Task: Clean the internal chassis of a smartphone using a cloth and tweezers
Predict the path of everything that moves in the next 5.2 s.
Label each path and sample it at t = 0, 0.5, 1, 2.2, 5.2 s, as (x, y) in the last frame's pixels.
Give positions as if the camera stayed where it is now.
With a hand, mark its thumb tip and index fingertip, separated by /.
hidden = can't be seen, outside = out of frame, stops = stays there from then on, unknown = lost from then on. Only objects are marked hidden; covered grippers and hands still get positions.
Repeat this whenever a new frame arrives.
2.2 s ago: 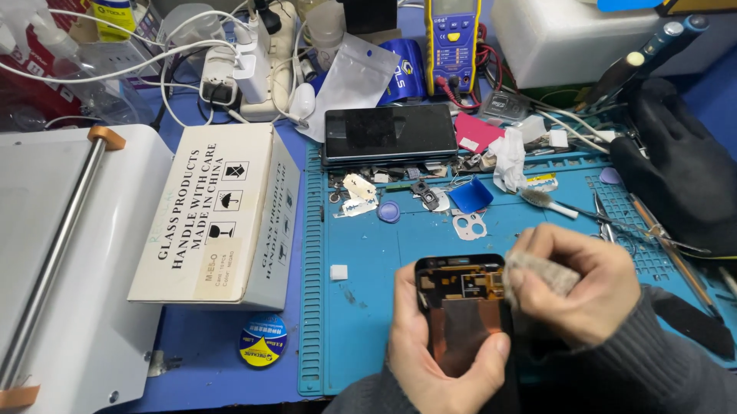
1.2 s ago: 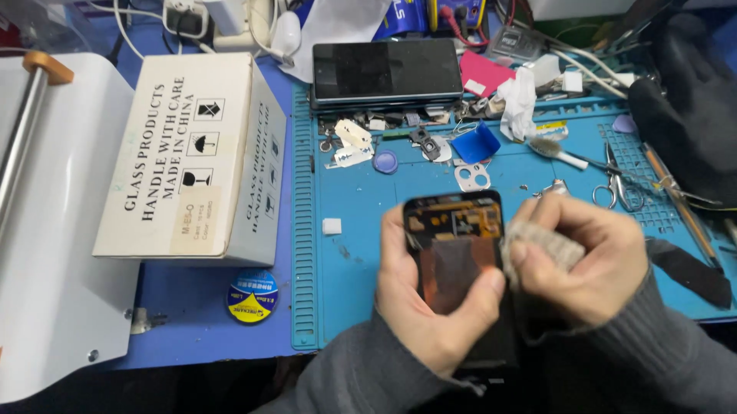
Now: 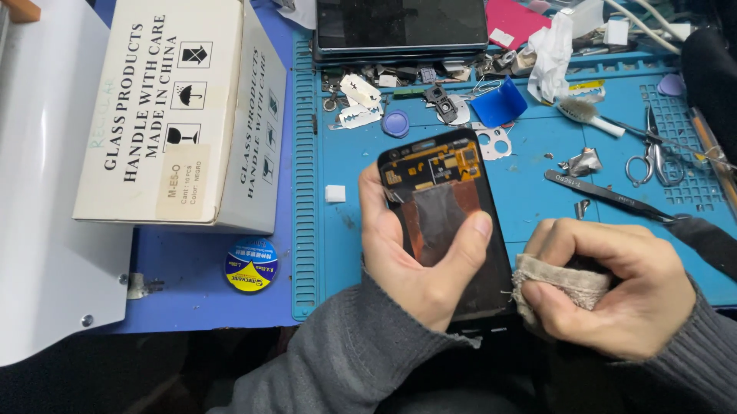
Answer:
black smartphone screen assembly: (449, 232) (500, 286) (498, 294) (487, 291) (484, 341)
gray cleaning cloth: (557, 284) (601, 178) (601, 225) (582, 216) (604, 275)
left hand: (483, 216)/(425, 164) (542, 282)/(503, 202) (545, 308)/(508, 219) (526, 298)/(505, 232) (450, 293)/(539, 351)
right hand: (519, 278)/(552, 292) (570, 174)/(582, 195) (563, 238)/(567, 248) (547, 225)/(550, 242) unknown

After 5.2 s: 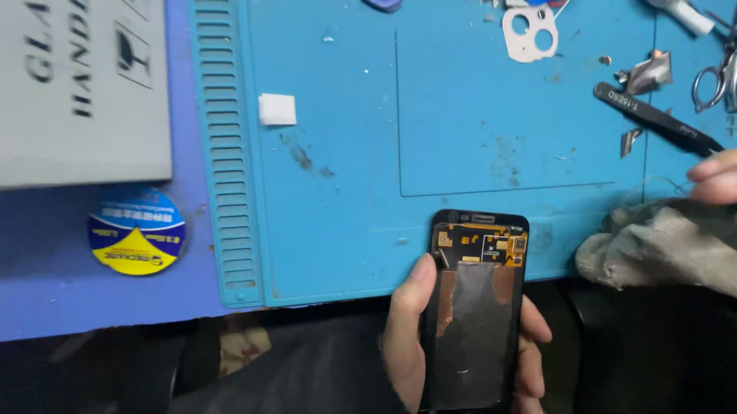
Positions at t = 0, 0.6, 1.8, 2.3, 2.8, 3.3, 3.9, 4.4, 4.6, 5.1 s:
black smartphone screen assembly: (473, 319) (477, 322) (480, 335) (483, 340) (480, 340) (477, 339) (478, 341) (472, 340) (475, 340) (478, 337)
gray cleaning cloth: (656, 247) (593, 227) (512, 255) (523, 260) (542, 257) (529, 260) (539, 259) (490, 262) (508, 260) (545, 248)
left hand: (429, 252)/(545, 336) (426, 267)/(548, 337) (437, 293)/(548, 357) (437, 295)/(547, 361) (437, 296)/(548, 360) (429, 297)/(544, 361) (429, 299)/(549, 361) (427, 300)/(539, 357) (429, 299)/(539, 356) (433, 290)/(546, 362)

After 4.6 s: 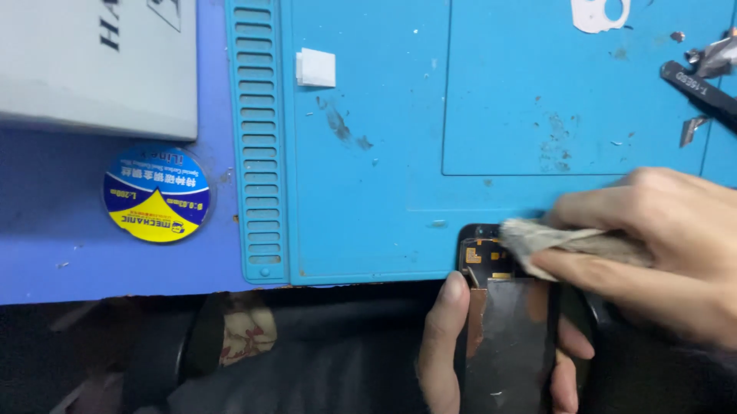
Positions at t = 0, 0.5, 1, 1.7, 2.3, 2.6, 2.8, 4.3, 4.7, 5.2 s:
gray cleaning cloth: (558, 243) (608, 232) (577, 236) (583, 230) (542, 241) (544, 236) (556, 237) (526, 240) (592, 229) (563, 218)
left hand: (455, 283)/(581, 350) (461, 274)/(589, 357) (460, 279)/(574, 353) (464, 276)/(584, 356) (460, 277)/(582, 358) (468, 276)/(586, 359) (473, 273)/(588, 363) (451, 279)/(565, 350) (455, 275)/(581, 355) (518, 313)/(504, 312)
right hand: (528, 254)/(584, 286) (606, 254)/(596, 238) (558, 244)/(618, 266) (548, 253)/(604, 252) (557, 271)/(559, 236) (534, 256)/(596, 272) (522, 251)/(592, 271) (513, 254)/(567, 279) (593, 280)/(559, 240) (539, 233)/(528, 216)

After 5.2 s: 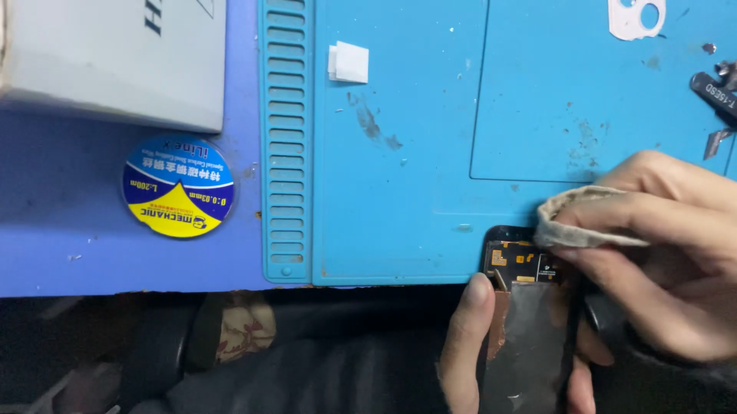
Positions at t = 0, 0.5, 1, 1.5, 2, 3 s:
black smartphone screen assembly: (529, 330) (518, 324) (519, 317) (523, 318) (525, 326) (526, 337)
gray cleaning cloth: (576, 221) (576, 216) (576, 210) (564, 209) (598, 245) (555, 248)
left hand: (531, 316)/(517, 314) (476, 294)/(545, 322) (480, 319)/(518, 284) (481, 295)/(552, 315) (474, 272)/(610, 359) (474, 288)/(603, 364)
right hand: (552, 236)/(540, 219) (556, 229)/(545, 216) (554, 220)/(546, 216) (549, 220)/(543, 210) (627, 283)/(572, 242) (560, 264)/(556, 250)

